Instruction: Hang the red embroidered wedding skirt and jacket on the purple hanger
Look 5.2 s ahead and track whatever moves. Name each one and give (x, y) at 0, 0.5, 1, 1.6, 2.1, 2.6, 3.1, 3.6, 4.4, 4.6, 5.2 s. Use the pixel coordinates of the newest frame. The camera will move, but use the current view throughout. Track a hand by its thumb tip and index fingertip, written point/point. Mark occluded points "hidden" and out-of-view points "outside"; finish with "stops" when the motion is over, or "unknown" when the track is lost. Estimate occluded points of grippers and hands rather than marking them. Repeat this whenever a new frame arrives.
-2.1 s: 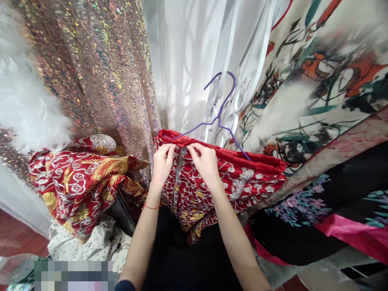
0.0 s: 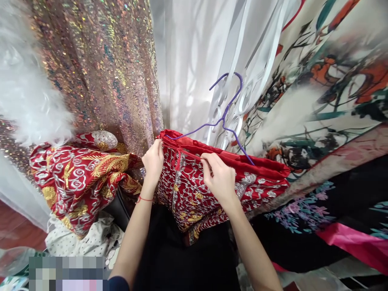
left hand: (161, 145)/(163, 145) (175, 158)/(174, 149) (168, 156)/(170, 157) (165, 156)/(163, 156) (161, 152)/(159, 155) (159, 146)/(157, 153) (160, 143)/(159, 150) (164, 153)/(163, 149) (163, 145)/(154, 156) (163, 148)/(154, 155) (166, 142)/(168, 132)
right hand: (206, 160)/(201, 159) (201, 160)/(199, 162) (185, 164)/(182, 161) (190, 162)/(188, 164) (200, 160)/(197, 172) (195, 167)/(197, 175) (198, 162)/(201, 172) (190, 165)/(196, 174) (195, 161)/(201, 172) (196, 161)/(202, 172) (263, 170)/(270, 159)

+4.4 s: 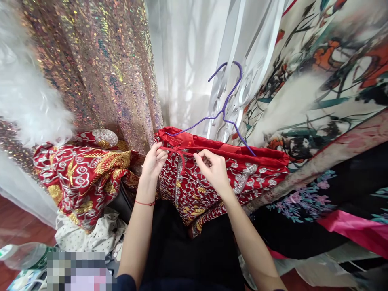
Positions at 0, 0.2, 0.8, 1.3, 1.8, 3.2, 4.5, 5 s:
red and gold embroidered jacket: (80, 176) (80, 176) (80, 176) (80, 176) (80, 176) (156, 201) (137, 181) (139, 185)
left hand: (163, 141)/(154, 152) (163, 144)/(154, 151) (165, 137)/(167, 127) (166, 145)/(161, 133) (102, 211)/(49, 198) (43, 216)/(71, 210) (125, 106)/(123, 108) (142, 128)/(135, 127)
right hand: (195, 154)/(201, 165) (196, 155)/(203, 166) (263, 161)/(270, 150) (262, 147)/(264, 139) (184, 165)/(184, 149) (121, 146)/(133, 136) (128, 130)/(130, 132) (163, 104)/(163, 109)

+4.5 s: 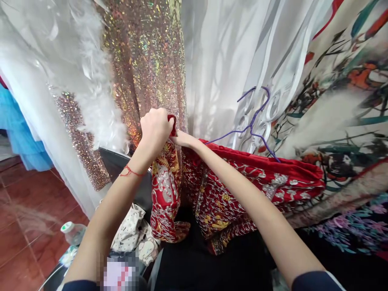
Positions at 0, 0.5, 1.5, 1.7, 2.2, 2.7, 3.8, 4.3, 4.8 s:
red and gold embroidered jacket: (167, 182) (166, 186) (187, 189) (187, 190) (199, 182) (199, 184) (191, 158) (177, 169) (178, 161)
left hand: (168, 120)/(166, 121) (176, 137)/(169, 135) (216, 137)/(208, 146) (218, 134)/(208, 143) (246, 128)/(246, 137) (250, 130)/(248, 143) (192, 145)/(177, 147) (180, 141)/(174, 143) (185, 137)/(177, 144)
right hand: (165, 138)/(165, 140) (193, 117)/(192, 121) (225, 136)/(217, 139) (278, 128)/(269, 129) (258, 154)/(255, 161) (260, 153)/(268, 156) (279, 148)/(288, 156) (280, 148)/(278, 158) (279, 157)/(269, 159)

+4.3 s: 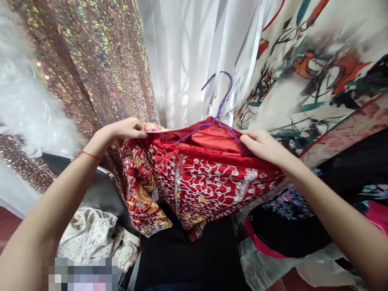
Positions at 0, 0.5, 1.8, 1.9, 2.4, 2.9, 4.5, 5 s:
red embroidered skirt: (209, 184) (209, 184) (209, 184) (209, 184) (209, 184) (221, 192) hidden (196, 235)
red and gold embroidered jacket: (145, 170) (146, 162) (166, 173) (176, 163) (216, 160) (218, 169) (200, 183) (198, 175)
left hand: (145, 139)/(138, 141) (146, 135)/(140, 142) (154, 135)/(150, 137) (155, 130)/(153, 131) (192, 159)/(177, 150) (253, 168)/(245, 161) (189, 179)/(187, 183) (185, 183)/(175, 178)
right hand: (240, 140)/(238, 149) (239, 148)/(232, 150) (313, 157)/(309, 171) (348, 158)/(340, 172) (313, 204)/(314, 213) (325, 199)/(318, 212) (233, 175)/(249, 169) (231, 165)/(223, 149)

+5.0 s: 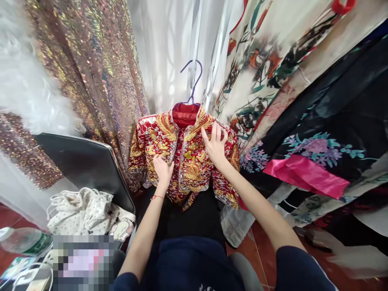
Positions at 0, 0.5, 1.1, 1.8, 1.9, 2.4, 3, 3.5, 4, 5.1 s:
red and gold embroidered jacket: (184, 152) (185, 152) (187, 151) (188, 151) (188, 149) stops
left hand: (173, 161)/(164, 157) (190, 175)/(190, 176) (182, 170)/(178, 173) unknown
right hand: (209, 140)/(202, 128) (203, 142)/(205, 122) (203, 155)/(205, 139) (187, 187)/(186, 187) (187, 188)/(186, 188) (186, 189)/(184, 189) (186, 191)/(183, 191) (184, 195)/(181, 196) stops

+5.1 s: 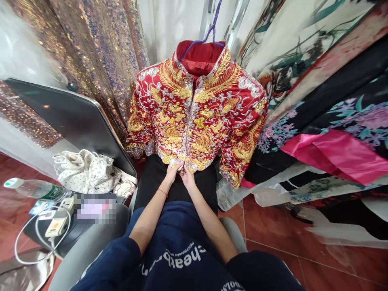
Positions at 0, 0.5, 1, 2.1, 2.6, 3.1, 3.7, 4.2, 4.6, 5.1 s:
left hand: (183, 162)/(180, 159) (183, 163)/(180, 160) (183, 163)/(181, 161) (177, 161)/(178, 161) (180, 166)/(179, 163) (182, 166)/(180, 160) (181, 151)/(180, 153) (184, 149)/(183, 149) stops
right hand: (184, 163)/(183, 165) (184, 164)/(185, 164) (185, 163)/(184, 164) (178, 162)/(177, 163) (179, 164)/(178, 165) (182, 148)/(178, 152) (185, 145)/(181, 150) (186, 127)/(179, 131) (191, 101)/(182, 98) (190, 93)/(182, 103)

